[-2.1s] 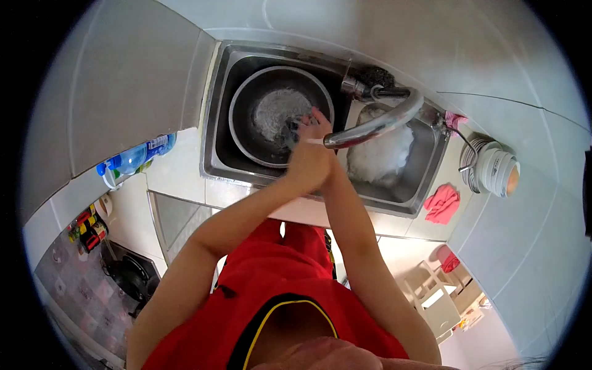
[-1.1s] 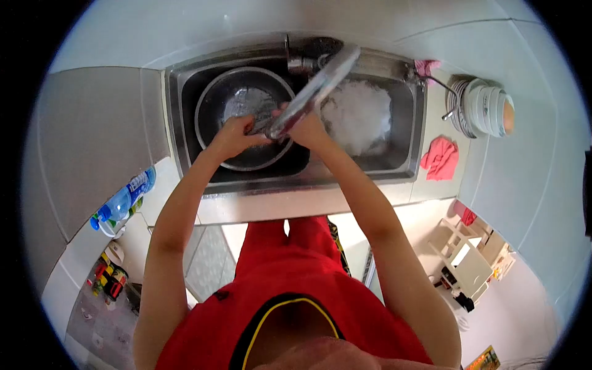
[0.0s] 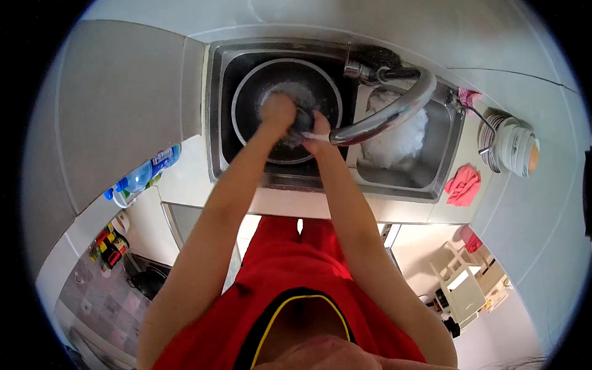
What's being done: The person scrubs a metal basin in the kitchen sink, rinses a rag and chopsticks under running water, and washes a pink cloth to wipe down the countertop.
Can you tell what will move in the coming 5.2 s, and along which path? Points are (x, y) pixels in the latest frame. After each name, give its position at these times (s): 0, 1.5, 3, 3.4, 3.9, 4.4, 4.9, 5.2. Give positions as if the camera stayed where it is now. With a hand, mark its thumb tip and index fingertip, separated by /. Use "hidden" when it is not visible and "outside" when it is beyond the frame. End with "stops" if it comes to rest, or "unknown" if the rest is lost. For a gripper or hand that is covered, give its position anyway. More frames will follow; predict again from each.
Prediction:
blue checkered rag: (301, 122) (303, 115) (296, 115) (318, 118) (307, 123) (298, 101) (295, 121) (297, 144)
left hand: (296, 110)/(293, 102) (322, 137)/(319, 125) (282, 110)/(281, 107) (307, 104)/(319, 106) (304, 114)/(311, 116) (268, 101)/(294, 100) (299, 132)/(293, 130) (297, 154)/(287, 149)
right hand: (302, 113)/(297, 107) (318, 122)/(313, 115) (307, 96)/(297, 97) (308, 110)/(311, 99) (317, 76)/(328, 73) (287, 86)/(274, 74) (286, 103)/(288, 102) (303, 129)/(299, 134)

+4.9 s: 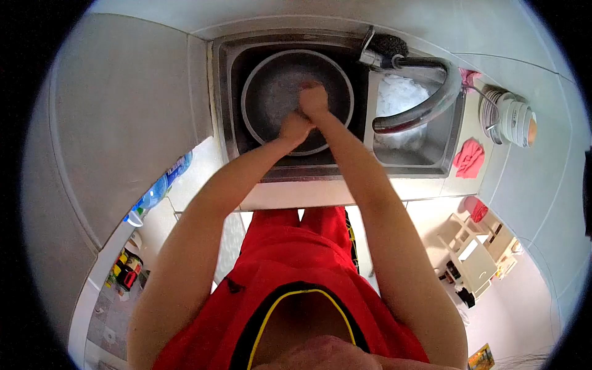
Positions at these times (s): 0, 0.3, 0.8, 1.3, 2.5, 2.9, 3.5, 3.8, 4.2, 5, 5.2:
blue checkered rag: (305, 111) (306, 134) (312, 120) (382, 137) (410, 124) (388, 151) (249, 244) (184, 246) (181, 239) stops
pink cloth: (469, 158) (469, 158) (469, 158) (469, 158) (469, 158) (469, 158) (469, 158) (469, 158) (469, 158) (427, 158) (377, 144)
left hand: (314, 122)/(308, 120) (313, 144)/(302, 140) (333, 147)/(316, 127) (476, 193)/(477, 180) (470, 196)/(464, 191) (384, 271)/(381, 248) (229, 323)/(213, 324) (188, 291)/(179, 294) (211, 214)/(205, 207) (438, 175)/(432, 161) (358, 152)/(351, 145)
right hand: (299, 94)/(299, 94) (313, 119)/(309, 124) (336, 125)/(331, 120) (446, 202)/(452, 173) (504, 200)/(500, 184) (471, 196)/(470, 180) (249, 301)/(219, 300) (180, 280)/(167, 275) (405, 181)/(416, 169) (468, 171)/(451, 156) (422, 158)/(406, 139)

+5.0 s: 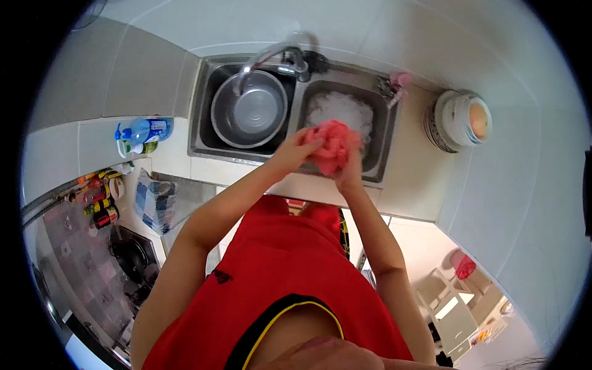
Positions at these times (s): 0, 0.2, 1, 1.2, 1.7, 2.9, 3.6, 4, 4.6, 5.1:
pink cloth: (332, 146) (266, 121) (243, 119) (256, 114) (262, 115) (271, 120) (260, 108) (258, 114) (256, 114) (271, 117)
left hand: (311, 141)/(314, 134) (227, 110)/(232, 111) (203, 94)/(205, 97) (247, 103)/(245, 94) (259, 105)/(258, 91) (270, 116)/(268, 110) (265, 108)/(267, 94) (259, 110)/(257, 106) (259, 109)/(258, 99) (266, 114)/(264, 109)
right hand: (349, 138)/(336, 129) (276, 115)/(275, 108) (261, 86)/(265, 91) (256, 103)/(267, 97) (262, 111)/(261, 118) (269, 124)/(271, 114) (248, 120)/(254, 128) (272, 106)/(255, 106) (258, 112)/(261, 118) (263, 100)/(258, 101)

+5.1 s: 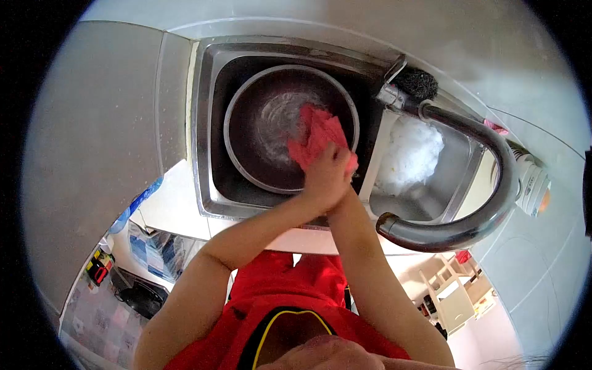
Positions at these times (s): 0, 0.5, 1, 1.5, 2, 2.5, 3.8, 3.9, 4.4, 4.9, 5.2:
pink cloth: (320, 139) (300, 127) (318, 142) (305, 122) (314, 134) (300, 131) (305, 150) (304, 153) (308, 142) (304, 155) (300, 157)
left hand: (337, 158)/(330, 148) (309, 130)/(313, 109) (349, 170)/(341, 168) (297, 147)/(298, 118) (341, 162)/(339, 138) (304, 152)/(309, 118) (310, 134)/(316, 135) (313, 140)/(322, 136) (305, 150)/(320, 147) (307, 169)/(298, 170) (307, 172)/(302, 171)
right hand: (315, 119)/(301, 114) (298, 165)/(310, 156) (331, 126)/(308, 115) (304, 144)/(333, 136) (325, 117)/(302, 112) (308, 144)/(327, 137) (300, 156)/(310, 135) (315, 143)/(315, 125) (307, 145)/(296, 136) (301, 135)/(291, 111) (288, 126)/(284, 118)

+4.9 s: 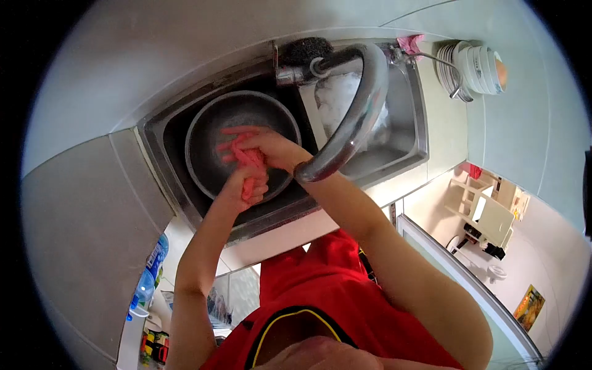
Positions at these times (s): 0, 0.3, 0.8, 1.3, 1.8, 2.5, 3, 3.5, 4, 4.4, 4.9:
pink cloth: (249, 161) (250, 164) (260, 183) (280, 173) (473, 199) (510, 216) (504, 229) (457, 217) (476, 234) (524, 263) outside
left hand: (258, 170)/(253, 175) (261, 172)/(258, 174) (265, 181)/(257, 184) (289, 183)/(263, 167) (525, 202)/(516, 196) (533, 211)/(515, 161) (501, 269)/(496, 261) (411, 289)/(404, 241) (444, 316)/(441, 300) (508, 310)/(520, 293) unknown
right hand: (233, 149)/(221, 135) (226, 147)/(223, 144) (259, 156)/(261, 160) (277, 162)/(273, 153) (456, 197)/(456, 147) (556, 205)/(553, 197) (549, 180)/(533, 167) (481, 187)/(468, 181) (497, 172)/(498, 161) (526, 226)/(521, 195) outside

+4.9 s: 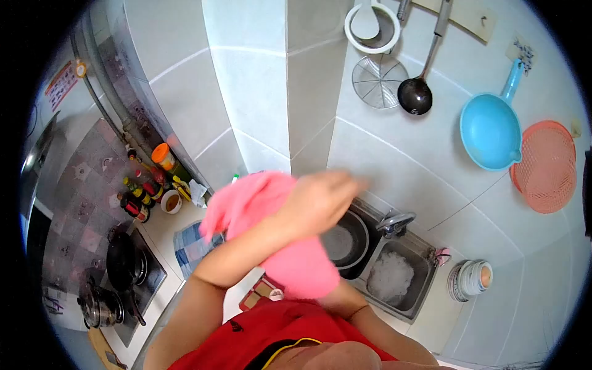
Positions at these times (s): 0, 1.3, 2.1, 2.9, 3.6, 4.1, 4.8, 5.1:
pink cloth: (273, 227) (262, 234) (272, 234) (427, 330) (427, 302) (423, 307) (426, 311) (428, 327)
left hand: (351, 195)/(360, 183) (234, 253)/(237, 247) (253, 257)/(256, 253) (401, 314)/(403, 312) (400, 309)/(401, 307) (386, 311)/(387, 309) (432, 287)/(431, 288) (449, 292)/(448, 293)
right hand: (298, 194)/(304, 181) (247, 233)/(252, 227) (259, 237)/(268, 226) (422, 339)/(424, 332) (421, 298)/(431, 290) (414, 310)/(425, 304) (429, 322)/(429, 309) (446, 327)/(445, 317)

